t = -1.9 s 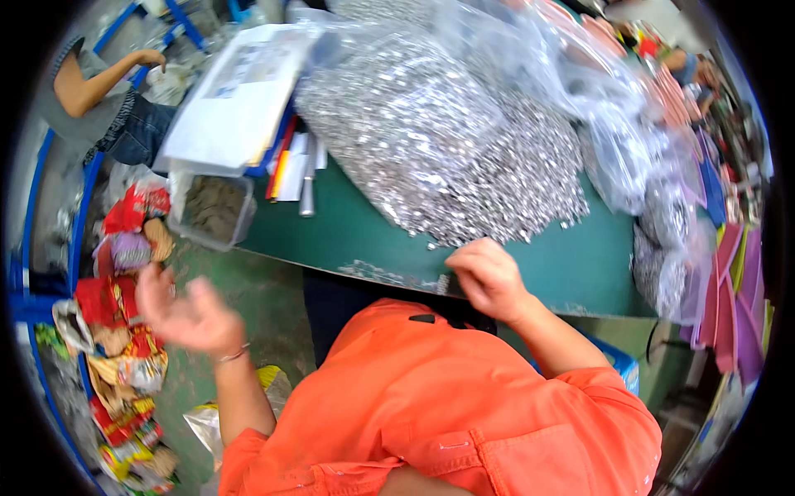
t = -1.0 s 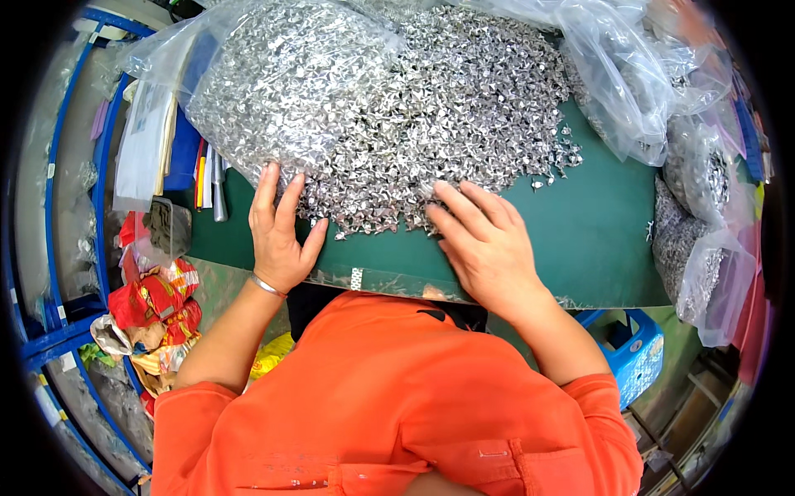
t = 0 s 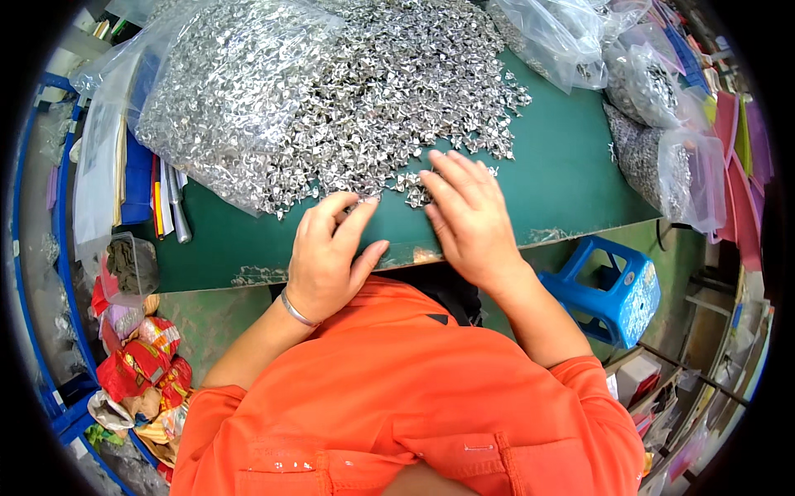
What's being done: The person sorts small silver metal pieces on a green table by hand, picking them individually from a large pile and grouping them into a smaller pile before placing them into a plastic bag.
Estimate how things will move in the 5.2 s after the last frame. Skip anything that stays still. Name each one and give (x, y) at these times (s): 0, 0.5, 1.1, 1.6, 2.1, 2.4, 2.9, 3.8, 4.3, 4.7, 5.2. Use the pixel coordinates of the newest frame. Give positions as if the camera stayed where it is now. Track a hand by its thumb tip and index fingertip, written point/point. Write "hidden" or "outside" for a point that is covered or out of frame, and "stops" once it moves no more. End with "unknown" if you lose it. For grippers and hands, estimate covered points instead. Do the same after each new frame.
left hand: (376, 244)/(372, 201) (394, 276)/(409, 220) (400, 276)/(401, 233) (402, 277)/(404, 227) (399, 276)/(394, 232) (401, 277)/(394, 232) (415, 272)/(412, 223) (402, 271)/(402, 212) (397, 277)/(397, 217) stops
right hand: (431, 210)/(427, 174) (484, 206)/(481, 189) (471, 200)/(474, 182) (479, 216)/(486, 210) (477, 209)/(484, 189) (484, 206)/(495, 181) (494, 185)/(495, 177) (513, 196)/(510, 187) (512, 211)/(520, 190) (502, 210)/(510, 194) (487, 203)/(488, 189)

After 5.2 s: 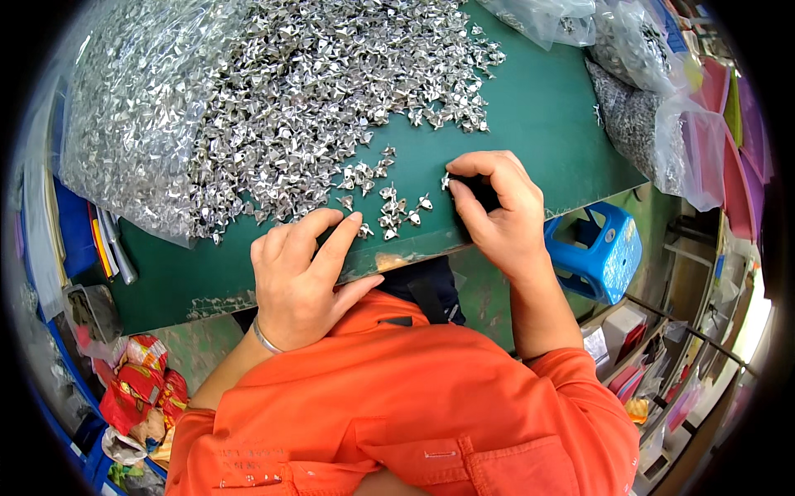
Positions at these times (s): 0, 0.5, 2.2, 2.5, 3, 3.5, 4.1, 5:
right hand: (457, 183)/(458, 168) (457, 179)/(461, 166) (465, 202)/(464, 178) (433, 214)/(433, 193) (413, 214)/(412, 202) (477, 180)/(472, 169) (439, 208)/(430, 191) (400, 190)/(400, 177)

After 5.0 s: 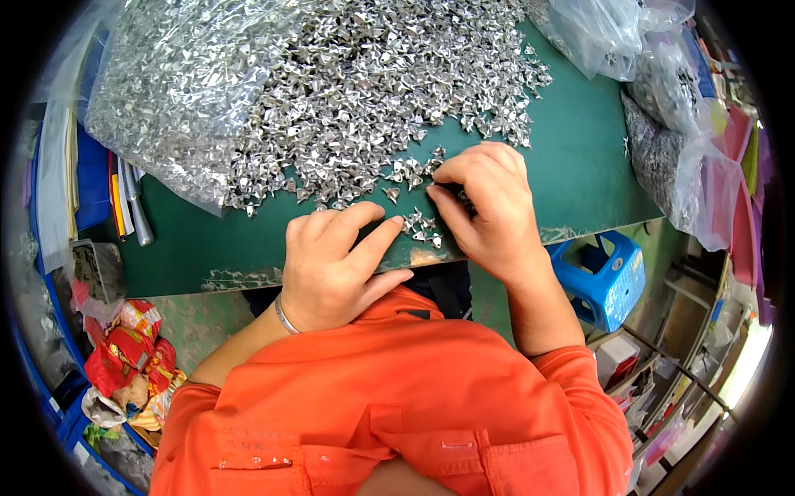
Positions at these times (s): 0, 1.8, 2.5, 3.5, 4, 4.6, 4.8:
small clear plastic bag with metal pieces: (590, 35) (590, 35) (590, 35) (626, 42) (628, 109) (586, 148) (586, 148)
handful of small silver metal pieces: (465, 201) (465, 201) (465, 201) (465, 201) (465, 201) (485, 193) (492, 190)
left hand: (396, 275)/(396, 224) (394, 275)/(394, 223) (394, 279)/(389, 225) (393, 275)/(390, 225) (387, 272)/(384, 226) (413, 240)/(442, 243) (423, 181)/(466, 210)
right hand: (441, 190)/(445, 178) (478, 169)/(483, 156) (475, 163)/(480, 155) (696, 35)/(700, 32) (630, 167)/(648, 150) (484, 200)/(489, 185) (480, 208)/(486, 180)

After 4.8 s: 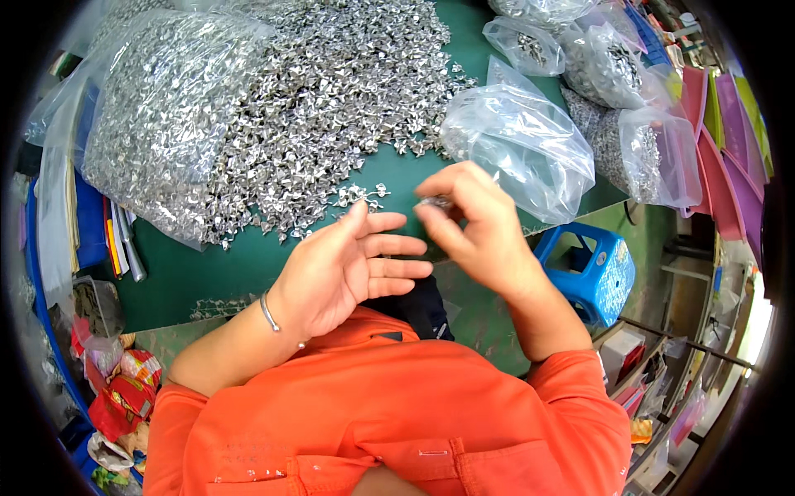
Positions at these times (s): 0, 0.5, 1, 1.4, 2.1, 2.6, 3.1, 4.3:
small clear plastic bag with metal pieces: (519, 146) (555, 97) (551, 119) stops
handful of small silver metal pieces: (435, 203) (337, 225) (322, 285) (391, 323) (407, 290) (406, 304) hidden (394, 308)
left hand: (365, 204)/(410, 225) (328, 186)/(355, 202) (330, 260)/(356, 265) (399, 297)/(424, 307) (413, 262)/(430, 275) (420, 283)/(437, 292) (412, 290)/(432, 304) (398, 262)/(432, 300)
right hand: (424, 221)/(424, 194) (603, 96)/(605, 88) (461, 187)/(441, 161) (468, 192)/(452, 185) (462, 221)/(463, 211) (463, 217)/(463, 206) (488, 214)/(484, 208) (458, 220)/(458, 210)

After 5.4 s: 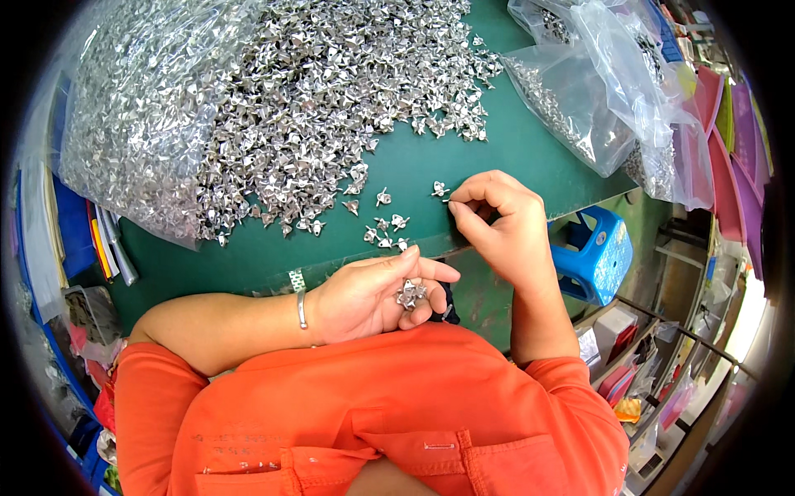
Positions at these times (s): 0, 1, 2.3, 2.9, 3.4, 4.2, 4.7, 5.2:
handful of small silver metal pieces: (411, 294) (412, 294) hidden hidden hidden (239, 121) (259, 61) hidden
left hand: (410, 241)/(454, 277) (408, 239)/(452, 274) (474, 217)/(493, 233) (479, 233)/(495, 231) (474, 218)/(497, 220) (189, 97)/(238, 46) (243, 19)/(268, 10) unknown
right hand: (459, 205)/(458, 198) (447, 239)/(445, 236) (424, 226)/(410, 209) (438, 169)/(434, 158) (445, 163)/(441, 152) (436, 177)/(431, 168) (427, 181)/(427, 168) (427, 182)/(430, 170)

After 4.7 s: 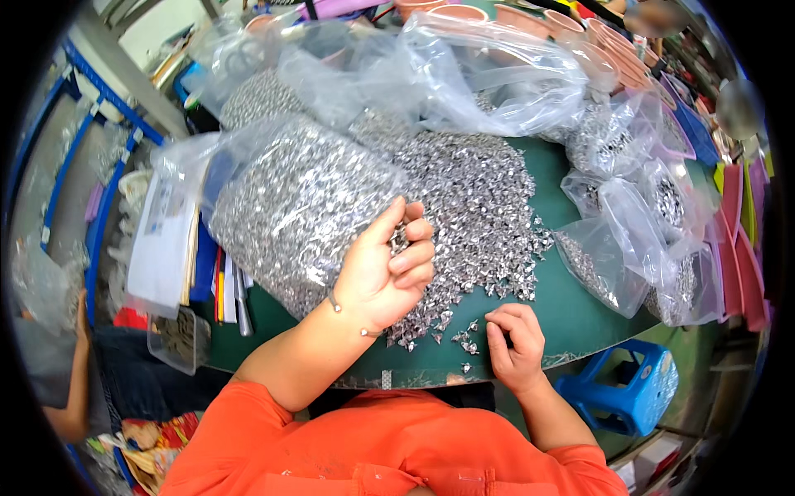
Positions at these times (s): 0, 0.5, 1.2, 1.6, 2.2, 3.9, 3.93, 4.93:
left hand: (391, 203)/(408, 206) (464, 48)/(465, 73) (85, 214)/(90, 206) (99, 221)/(103, 214) (95, 235)/(90, 223) (151, 247)/(151, 238) (151, 243)/(152, 234) (351, 321)/(326, 284)
right hand: (488, 325)/(489, 317) (488, 326)/(491, 318) (496, 321)/(495, 313) (498, 316)/(497, 307) (499, 315)/(498, 307) (497, 312)/(496, 304) (498, 312)/(497, 304) (347, 312)/(345, 295)

